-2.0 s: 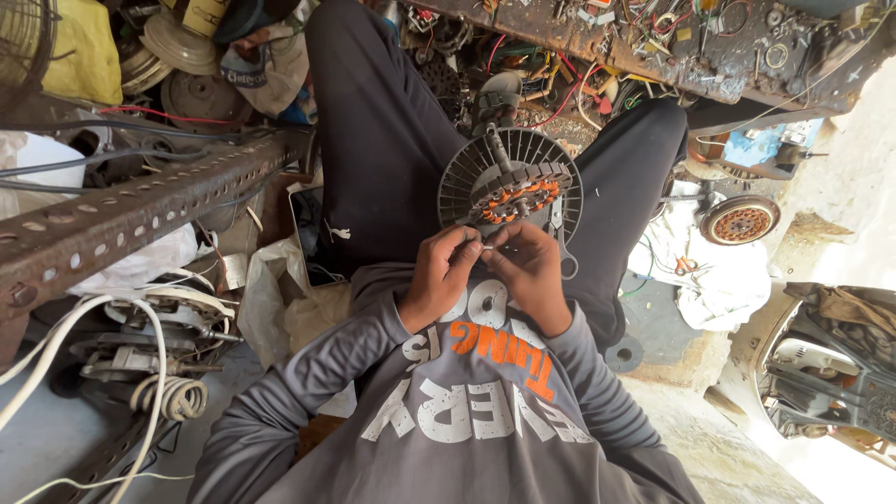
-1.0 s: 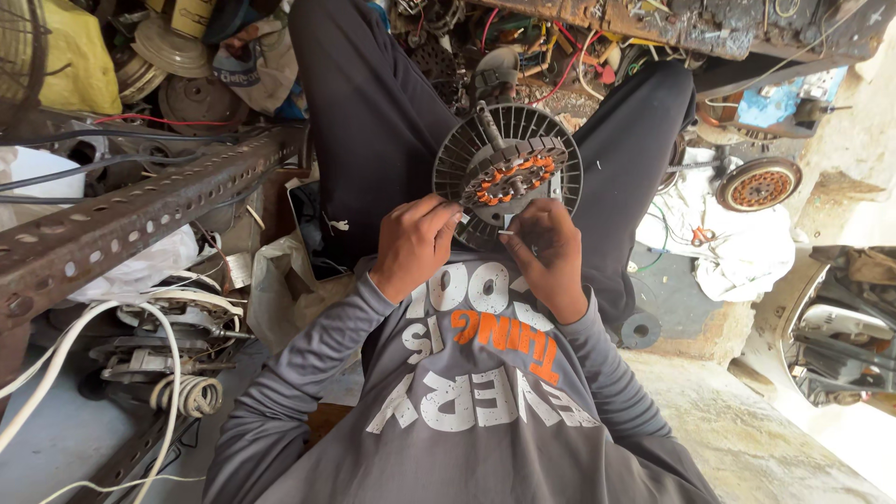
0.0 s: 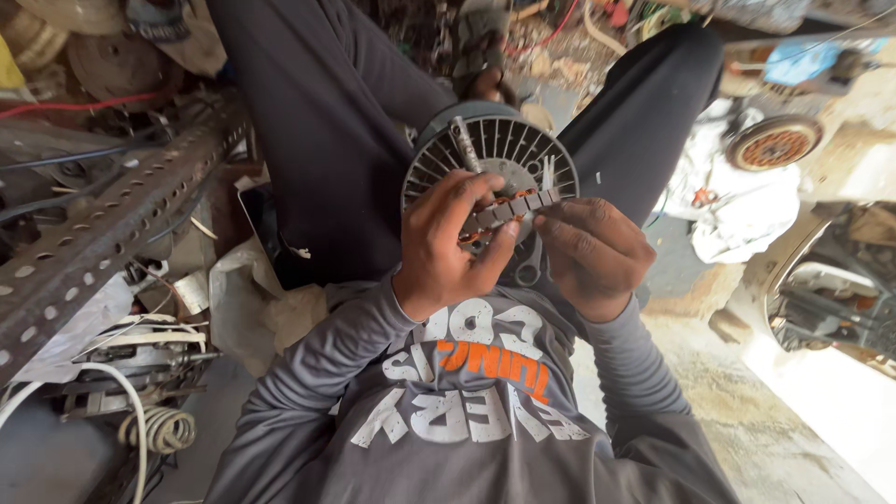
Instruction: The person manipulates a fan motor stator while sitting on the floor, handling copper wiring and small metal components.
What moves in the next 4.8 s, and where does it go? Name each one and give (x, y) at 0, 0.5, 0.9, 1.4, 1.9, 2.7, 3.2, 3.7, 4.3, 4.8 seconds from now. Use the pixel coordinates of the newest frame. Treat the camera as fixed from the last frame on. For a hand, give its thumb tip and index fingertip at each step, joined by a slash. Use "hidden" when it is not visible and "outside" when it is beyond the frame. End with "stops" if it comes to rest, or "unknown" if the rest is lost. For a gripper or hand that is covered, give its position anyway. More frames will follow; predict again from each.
fan motor stator with copper windings and shaft: (507, 213) (517, 226) (521, 222) (520, 218) (524, 224) (523, 218) (523, 216) (522, 215) (516, 213) (513, 214)
small white insulation strip: (502, 247) (506, 224) (502, 230) hidden hidden hidden hidden (508, 225) (537, 218) hidden
left hand: (511, 221)/(500, 174) (489, 229)/(483, 207) (493, 229)/(488, 202) (491, 222)/(485, 198) (489, 227)/(484, 199) (498, 232)/(483, 197) (494, 230)/(487, 198) stops
right hand: (544, 215)/(545, 215) (526, 235)/(514, 215) (526, 223)/(511, 211) (527, 230)/(505, 212) (535, 231)/(507, 206) (529, 221)/(504, 200) (526, 225)/(510, 210) (529, 216)/(520, 216) (549, 213)/(549, 209) (517, 220)/(516, 217)

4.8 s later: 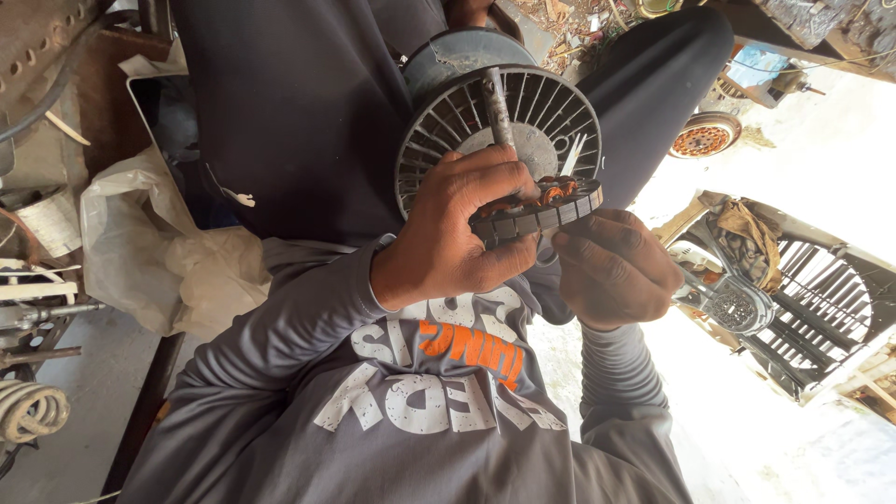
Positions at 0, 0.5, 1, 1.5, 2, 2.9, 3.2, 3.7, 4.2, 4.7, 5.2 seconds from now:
left hand: (524, 239)/(525, 204) (526, 236)/(525, 205) (534, 239)/(531, 201) (530, 247)/(530, 202) (532, 249)/(533, 198) (560, 242)/(539, 205) (553, 244)/(541, 195) (432, 224)/(425, 208) (448, 243)/(441, 230) (482, 295)/(479, 286) (477, 292)/(466, 294)
right hand: (552, 227)/(561, 231) (568, 232)/(560, 221) (573, 231)/(562, 221) (571, 229)/(559, 224) (570, 231)/(563, 229) (568, 219)/(616, 217) (565, 223)/(604, 221) (694, 268)/(700, 265) (540, 312)/(549, 305) (479, 287)/(483, 280) (485, 305)/(500, 298)

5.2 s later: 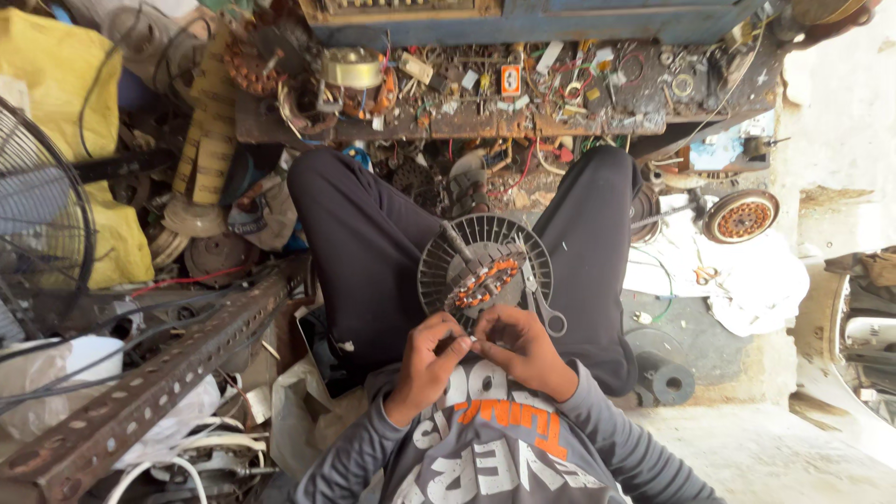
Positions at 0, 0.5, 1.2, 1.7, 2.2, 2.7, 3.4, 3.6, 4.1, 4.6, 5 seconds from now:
fan motor stator with copper windings and shaft: (484, 281) (481, 269) (470, 276) (470, 272) (466, 267) (467, 279) (472, 278) (468, 279) (472, 288) stops
small white insulation strip: (472, 339) (512, 273) hidden hidden hidden hidden hidden hidden hidden hidden hidden
left hand: (468, 340)/(465, 347) (484, 277)/(463, 244) (457, 287)/(452, 272) (459, 283)/(449, 275) (460, 280)/(453, 266) (468, 292)/(457, 271) (473, 289)/(467, 279) (438, 288)/(442, 273) (429, 322)/(426, 315) (437, 346)/(424, 341) (426, 349)/(417, 358)
right hand: (477, 347)/(480, 335) (521, 278)/(522, 270) (492, 286)/(476, 275) (486, 279)/(466, 266) (484, 288)/(465, 271) (477, 285)/(500, 267) (483, 274)/(508, 277) (489, 282)/(513, 277) (484, 344)/(481, 329) (473, 339)/(470, 324) (480, 354)/(481, 341)

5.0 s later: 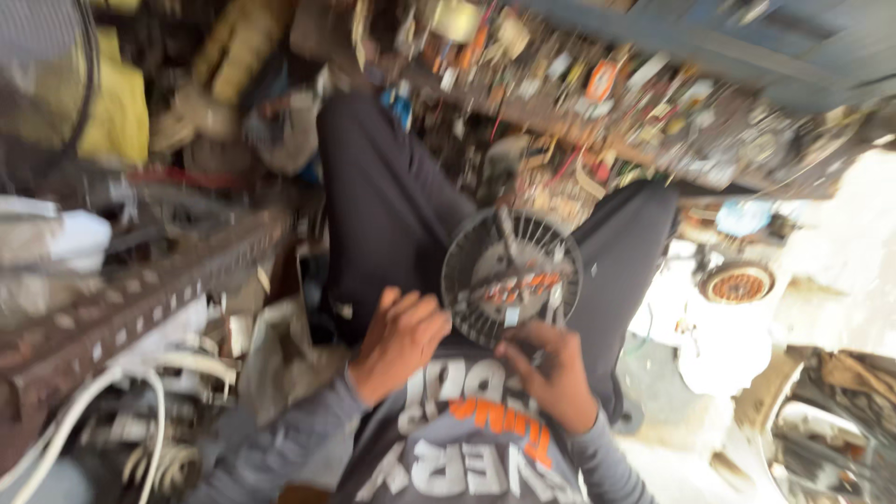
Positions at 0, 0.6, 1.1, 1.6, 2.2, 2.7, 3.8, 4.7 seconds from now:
small white insulation strip: hidden hidden hidden (537, 315) (521, 301) (518, 297) (521, 289) hidden
left hand: (448, 325)/(437, 331) (505, 356)/(497, 347) (510, 355)/(507, 340) (529, 326)/(517, 302) (503, 295)/(506, 275) (503, 294)/(500, 270) (504, 307)/(514, 290) (505, 310)/(510, 295)
right hand: (500, 345)/(505, 333) (505, 363)/(519, 347) (506, 357)/(539, 354) (539, 311)/(561, 311) (526, 302)/(531, 294) (533, 294)/(529, 284) (531, 294)/(527, 286) (526, 290)/(524, 284)

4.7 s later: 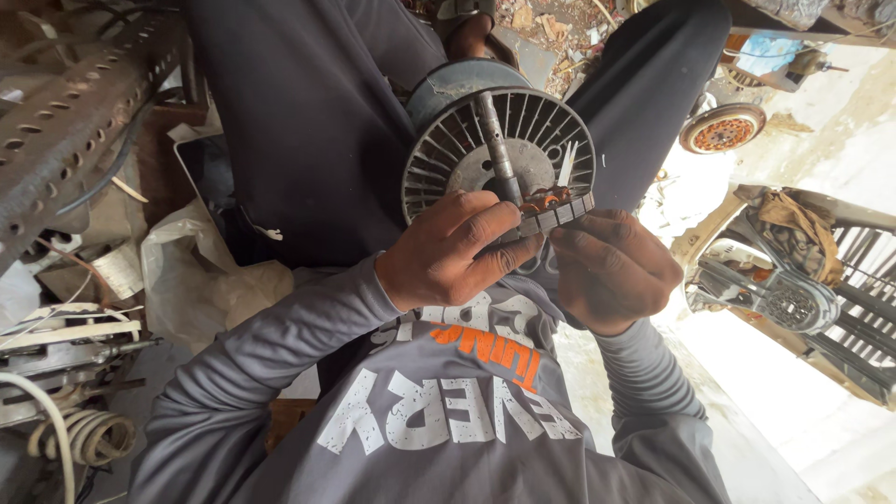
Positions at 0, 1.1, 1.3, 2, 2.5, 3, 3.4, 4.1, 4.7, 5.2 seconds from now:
fan motor stator with copper windings and shaft: (536, 214) (532, 212) (537, 206) (543, 210) (545, 206) (545, 198) (559, 201) (574, 210) (555, 206) (547, 211)
yellow-handled screwdriver: hidden hidden hidden hidden hidden hidden hidden outside (651, 194) (659, 251)
left hand: (524, 252)/(535, 238) (519, 235)/(525, 170) (529, 226)/(532, 134) (559, 252)/(524, 202) (553, 238)/(522, 221) (548, 224)/(530, 168) (554, 218)/(533, 183) (566, 223)/(553, 186) (548, 260)/(533, 205) (550, 266)/(532, 227)
right hand: (557, 228)/(562, 229) (570, 235)/(556, 220) (566, 237)/(558, 214) (561, 238)/(599, 220) (565, 236)/(598, 237) (574, 193)/(587, 177) (751, 77)/(773, 47) outside (641, 193)/(691, 154) (773, 214)/(659, 232)

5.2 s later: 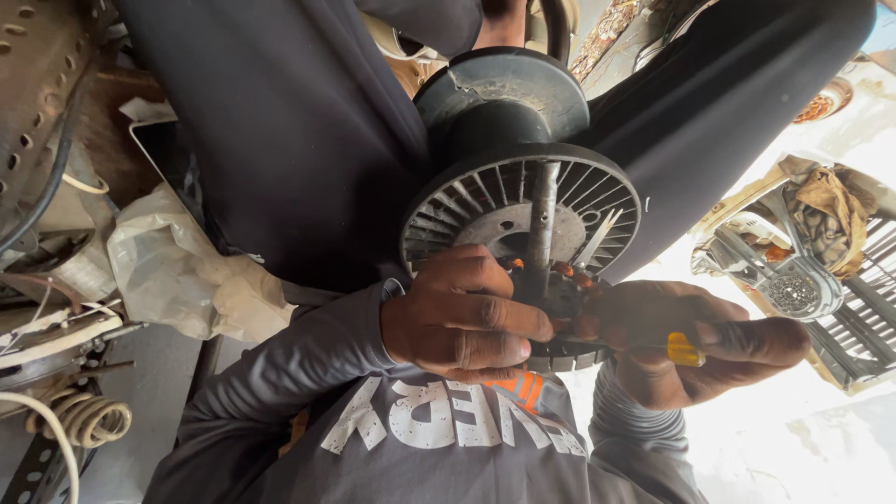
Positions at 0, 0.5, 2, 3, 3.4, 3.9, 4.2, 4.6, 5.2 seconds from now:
fan motor stator with copper windings and shaft: (545, 314) (549, 318) (554, 358) (554, 358) (554, 358) (582, 334) (569, 311) (568, 307) (565, 296)
yellow-handled screwdriver: (661, 346) (650, 380) hidden hidden hidden hidden hidden hidden hidden
small white insulation strip: hidden hidden hidden (504, 413) (548, 388) (620, 348) (581, 346) (573, 344) hidden
left hand: (536, 372)/(522, 349) (546, 368)/(525, 353) (442, 308)/(440, 303) (493, 450)/(493, 435) (538, 459)/(527, 434) (594, 396)/(610, 371) (562, 354)/(575, 317) (558, 348)/(568, 321) (553, 336)/(563, 312)
right hand: (798, 334)/(666, 334) (631, 397)/(689, 385) unknown

